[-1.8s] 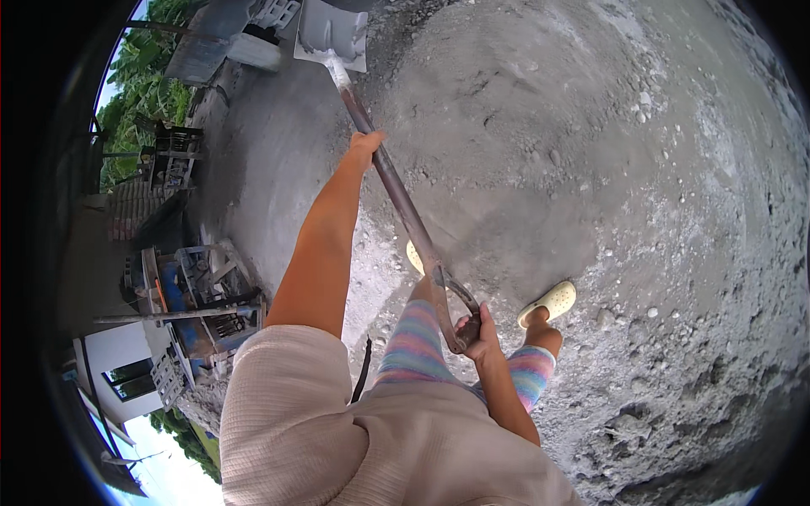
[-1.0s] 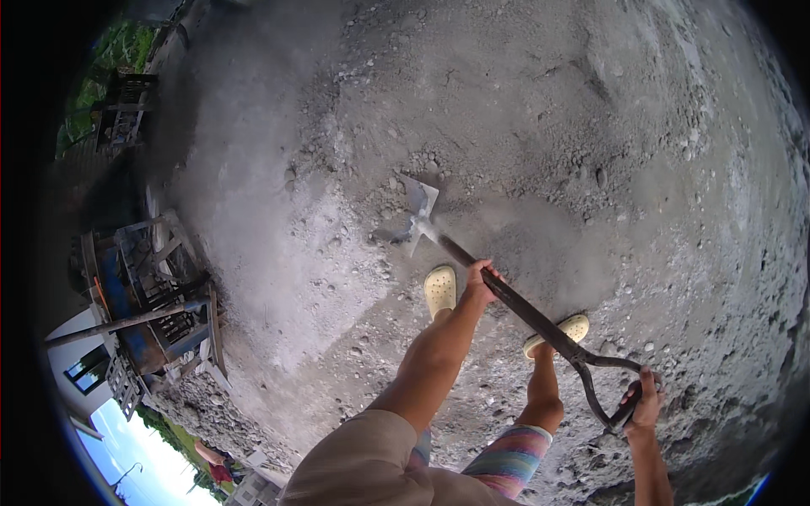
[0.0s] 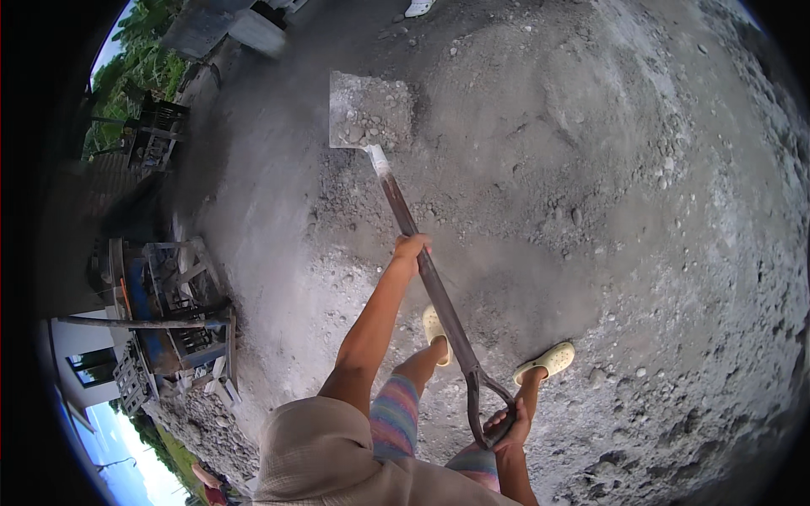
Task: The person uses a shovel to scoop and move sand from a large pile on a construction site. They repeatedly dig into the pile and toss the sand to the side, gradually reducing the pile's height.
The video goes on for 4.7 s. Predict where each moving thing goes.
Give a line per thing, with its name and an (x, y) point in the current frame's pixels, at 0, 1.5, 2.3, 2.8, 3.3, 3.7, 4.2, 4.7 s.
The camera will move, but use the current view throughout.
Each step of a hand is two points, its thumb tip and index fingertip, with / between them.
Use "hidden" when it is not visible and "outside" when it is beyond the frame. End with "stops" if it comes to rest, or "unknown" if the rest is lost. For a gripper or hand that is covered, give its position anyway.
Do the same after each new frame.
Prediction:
metal shovel with dark D-handle: (414, 240) (361, 281) (397, 245) (550, 394) (447, 250) (421, 267) (423, 159) (501, 358)
left hand: (432, 238)/(428, 240) (371, 273)/(370, 277) (410, 249)/(404, 248) (564, 397)/(559, 402) (457, 250)/(453, 255) (434, 266)/(433, 269) (427, 149)/(419, 151) (516, 349)/(510, 353)
right hand: (525, 401)/(511, 409) (436, 358)/(435, 366) (523, 405)/(504, 413) outside (553, 390)/(539, 397) (508, 423)/(492, 426) (498, 340)/(475, 347) (574, 500)/(556, 503)

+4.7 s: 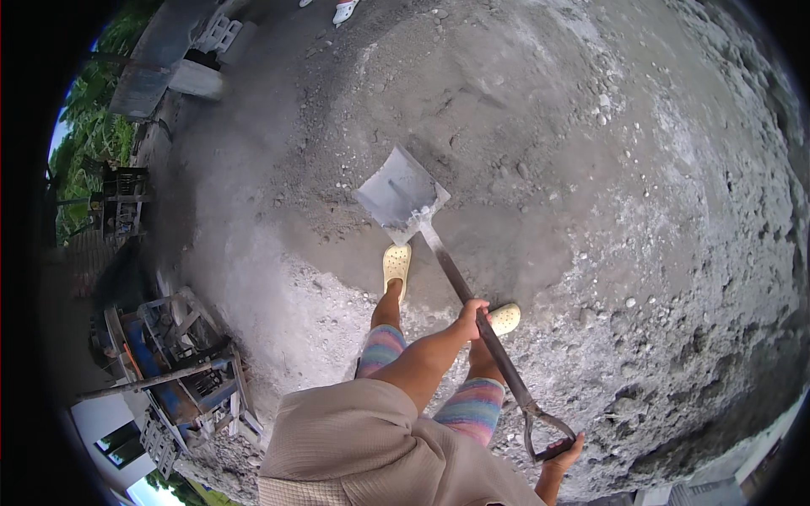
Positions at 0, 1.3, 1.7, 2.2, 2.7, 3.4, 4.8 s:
metal shovel with dark D-handle: (475, 312) (377, 244) (334, 157) (484, 334) (407, 270) (372, 271) (384, 242)
left hand: (488, 302)/(484, 307) (387, 235)/(385, 238) (330, 140)/(320, 144) (490, 316)/(485, 321) (416, 263)/(411, 269) (382, 260)/(381, 263) (397, 239)/(394, 245)
right hand: (588, 435)/(571, 442) (477, 356)/(466, 364) (442, 278)/(424, 289) (593, 436)/(580, 448) (510, 335)/(505, 345) (470, 364)/(461, 373) (471, 295)/(474, 309)

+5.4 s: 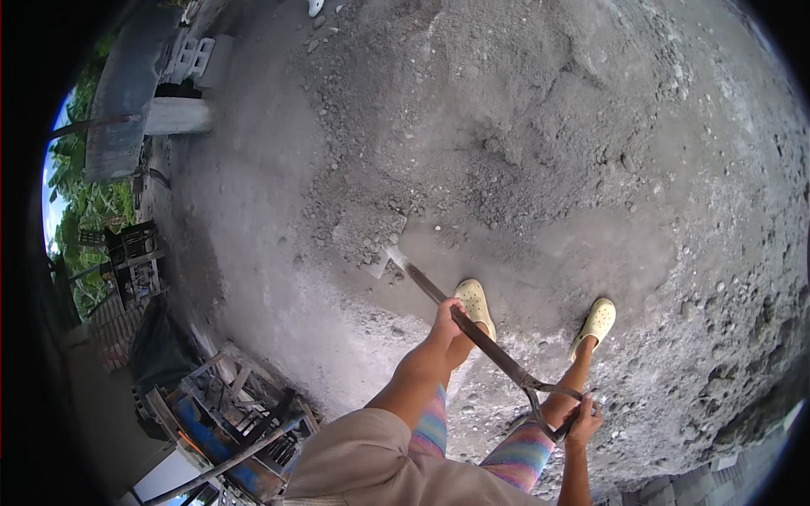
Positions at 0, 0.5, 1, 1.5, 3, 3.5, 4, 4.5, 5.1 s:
metal shovel with dark D-handle: (456, 314) (461, 297) (514, 361) (644, 398) (501, 322) (646, 342) (445, 270) (437, 292) (515, 323)
left hand: (459, 298)/(457, 303) (469, 277)/(462, 279) (497, 292)/(485, 299) (649, 383)/(645, 388) (488, 274)/(483, 280) (645, 321)/(640, 329) (447, 254)/(443, 262) (438, 270)/(436, 272) (513, 289)/(507, 291)
right hand: (592, 395)/(583, 404) (623, 411)/(608, 427) (665, 416)/(645, 431) (727, 476)/(714, 488) (644, 411)/(633, 424) (766, 414)/(757, 427) (580, 345)/(576, 355) (569, 398)/(559, 406) (664, 408)/(653, 424)

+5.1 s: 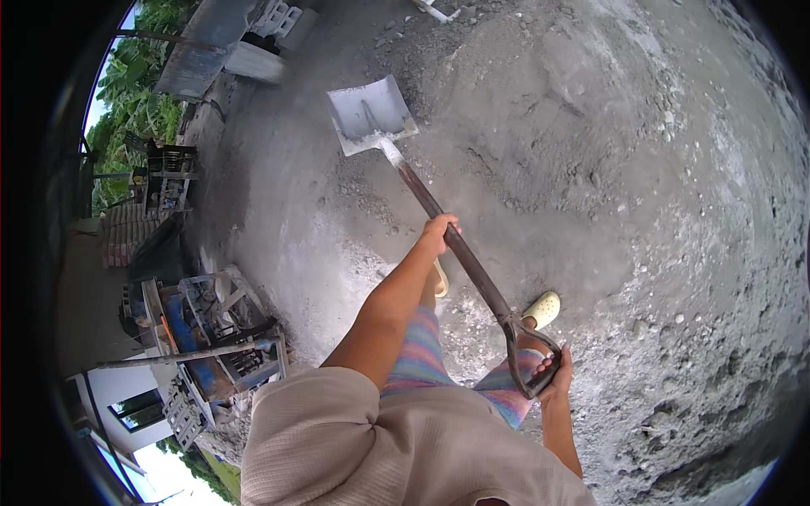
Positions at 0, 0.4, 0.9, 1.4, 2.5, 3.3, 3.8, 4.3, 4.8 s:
metal shovel with dark D-handle: (447, 230) (439, 323) (346, 289) (514, 315) (747, 227) (780, 190) (770, 143) (751, 66) (718, 20)
left hand: (456, 220)/(453, 222) (445, 301)/(443, 309) (342, 255)/(354, 263) (488, 264)/(487, 273) (706, 208)/(706, 212) (735, 180)/(738, 187) (725, 154)/(729, 157) (722, 75)/(726, 79) (698, 36)/(703, 39)
right hand: (567, 347)/(555, 360) (563, 396)/(567, 401) (407, 402)/(435, 394) (651, 433)/(671, 422) unknown

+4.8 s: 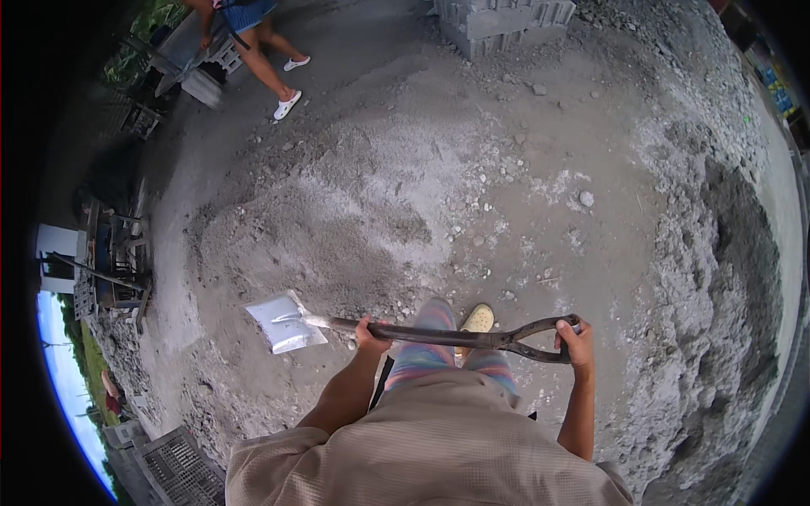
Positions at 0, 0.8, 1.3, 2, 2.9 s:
metal shovel with dark D-handle: (383, 330) (412, 194) (458, 183) (498, 228) (411, 349)
left hand: (367, 316)/(373, 323) (401, 204)/(405, 209) (432, 200)/(438, 203) (462, 243)/(471, 242) (399, 350)/(405, 349)
right hand: (559, 324)/(561, 331) (584, 131)/(588, 148) (597, 90)/(601, 103) (590, 90)/(590, 95) (474, 183)/(481, 178)

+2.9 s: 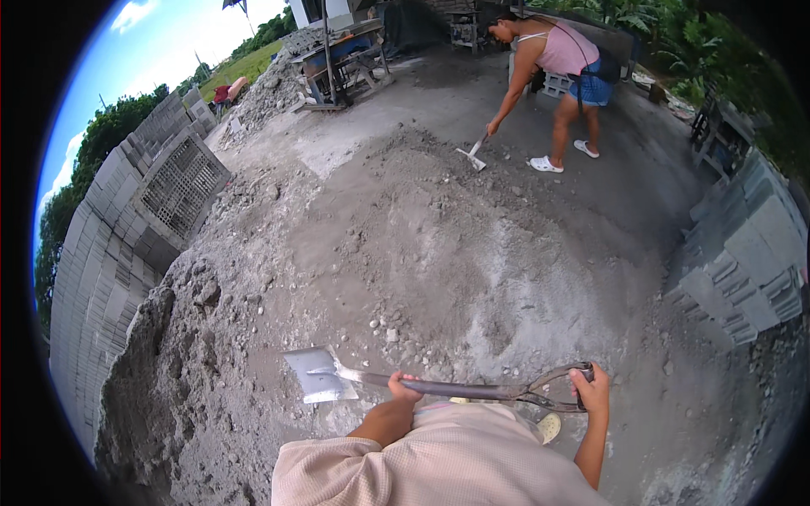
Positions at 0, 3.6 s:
left hand: (399, 372)/(402, 377) (392, 388)/(393, 389)

